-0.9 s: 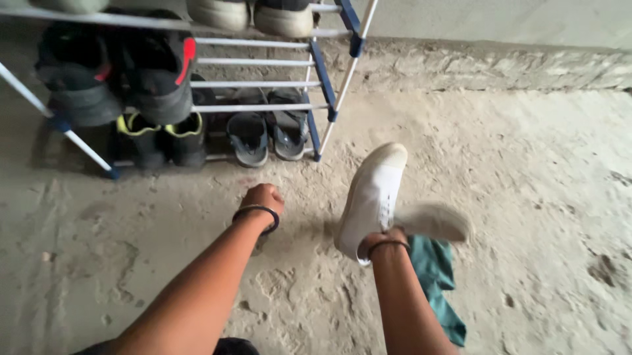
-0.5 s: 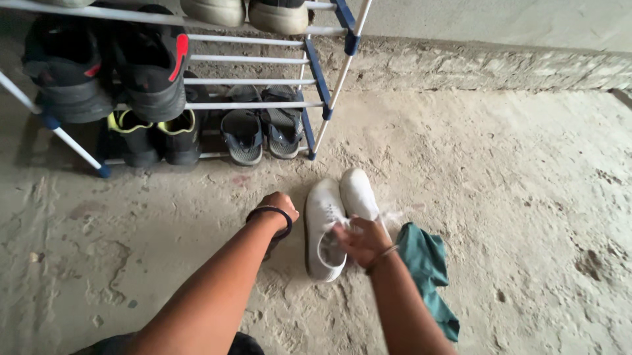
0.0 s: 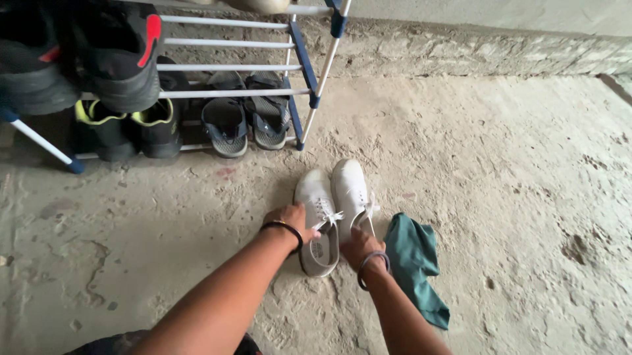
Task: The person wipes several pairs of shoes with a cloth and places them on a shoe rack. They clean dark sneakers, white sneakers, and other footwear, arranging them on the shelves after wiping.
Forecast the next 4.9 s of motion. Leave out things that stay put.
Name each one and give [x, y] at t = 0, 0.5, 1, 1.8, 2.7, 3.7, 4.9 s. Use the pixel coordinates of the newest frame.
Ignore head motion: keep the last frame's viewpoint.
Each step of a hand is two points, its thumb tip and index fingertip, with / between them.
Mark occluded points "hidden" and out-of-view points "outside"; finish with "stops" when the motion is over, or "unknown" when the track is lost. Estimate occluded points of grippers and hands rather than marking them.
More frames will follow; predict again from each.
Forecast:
white lace-up sneaker: [317, 222] [310, 205] [308, 216] [303, 213] [309, 192] [153, 46] [203, 32]
white lace-up sneaker: [354, 204] [408, 130] [411, 138] [347, 220] [394, 211] [237, 36] [250, 28]
left hand: [316, 232]/[296, 215] [292, 209]/[291, 211] [282, 215]/[279, 214] [294, 253]/[294, 244] [312, 220]/[312, 182] [137, 104]/[155, 82] [211, 51]/[214, 41]
right hand: [341, 242]/[352, 234] [387, 182]/[386, 179] [391, 175]/[394, 170] [322, 262]/[340, 227] [383, 226]/[391, 201] [248, 108]/[254, 90] [248, 62]/[246, 42]

